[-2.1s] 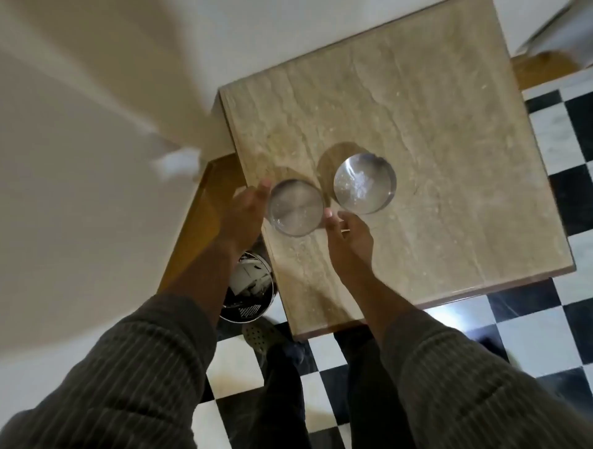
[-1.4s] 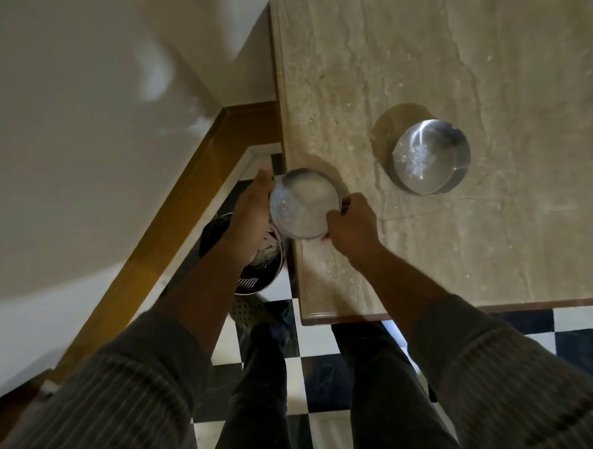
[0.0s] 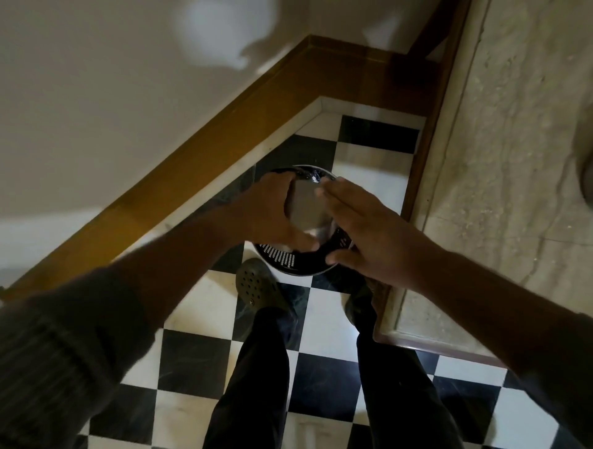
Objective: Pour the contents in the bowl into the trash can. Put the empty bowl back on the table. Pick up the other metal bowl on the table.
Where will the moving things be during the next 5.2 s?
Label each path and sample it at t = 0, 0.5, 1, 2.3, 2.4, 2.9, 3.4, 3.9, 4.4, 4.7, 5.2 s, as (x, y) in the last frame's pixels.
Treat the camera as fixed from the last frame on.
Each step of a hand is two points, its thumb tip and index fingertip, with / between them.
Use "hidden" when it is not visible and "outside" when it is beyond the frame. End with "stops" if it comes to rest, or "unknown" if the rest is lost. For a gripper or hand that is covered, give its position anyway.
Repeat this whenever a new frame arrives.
round steel bowl: (309, 209) (323, 212) (311, 218) (307, 217) (310, 213) (481, 150) (536, 143) (532, 149) stops
round steel bowl: (588, 181) (588, 181) (588, 181) (588, 181) (588, 181) (588, 181) (588, 181) (588, 181) (577, 176) (566, 179) (536, 158)
left hand: (315, 249)/(302, 184) (330, 260)/(308, 173) (322, 258)/(297, 179) (265, 185)/(286, 194) (265, 174)/(287, 181) (452, 96)/(459, 112) (544, 78)/(529, 100) outside outside outside outside
right hand: (327, 260)/(327, 190) (309, 315)/(316, 216) (312, 308)/(317, 211) (340, 220)/(331, 225) (346, 212)/(336, 216) (531, 161)/(531, 169) (583, 167)/(567, 163) outside/(566, 205) outside outside outside

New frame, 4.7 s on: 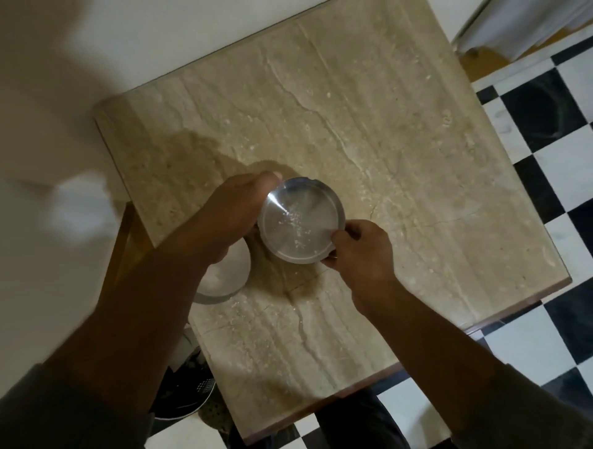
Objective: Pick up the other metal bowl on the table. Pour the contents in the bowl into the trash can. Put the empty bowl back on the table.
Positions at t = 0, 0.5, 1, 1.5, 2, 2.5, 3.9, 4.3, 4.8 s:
round steel bowl: (301, 220) (234, 252) (136, 358) (147, 369) (155, 381) (155, 359) (162, 361) (174, 361) (151, 331)
left hand: (279, 173)/(287, 196) (115, 254)/(166, 254) (8, 410)/(48, 388) (66, 397)/(99, 383) outside/(150, 389) (143, 413)/(124, 347) (136, 414)/(121, 355) (85, 390)/(116, 386) (13, 376)/(71, 361)
right hand: (337, 234)/(334, 226) (249, 267)/(254, 256) (125, 378)/(134, 363) (129, 401)/(127, 388) (137, 398)/(123, 374) (138, 433)/(118, 372) (160, 391)/(139, 374) (168, 372)/(170, 359) (152, 348)/(151, 344)

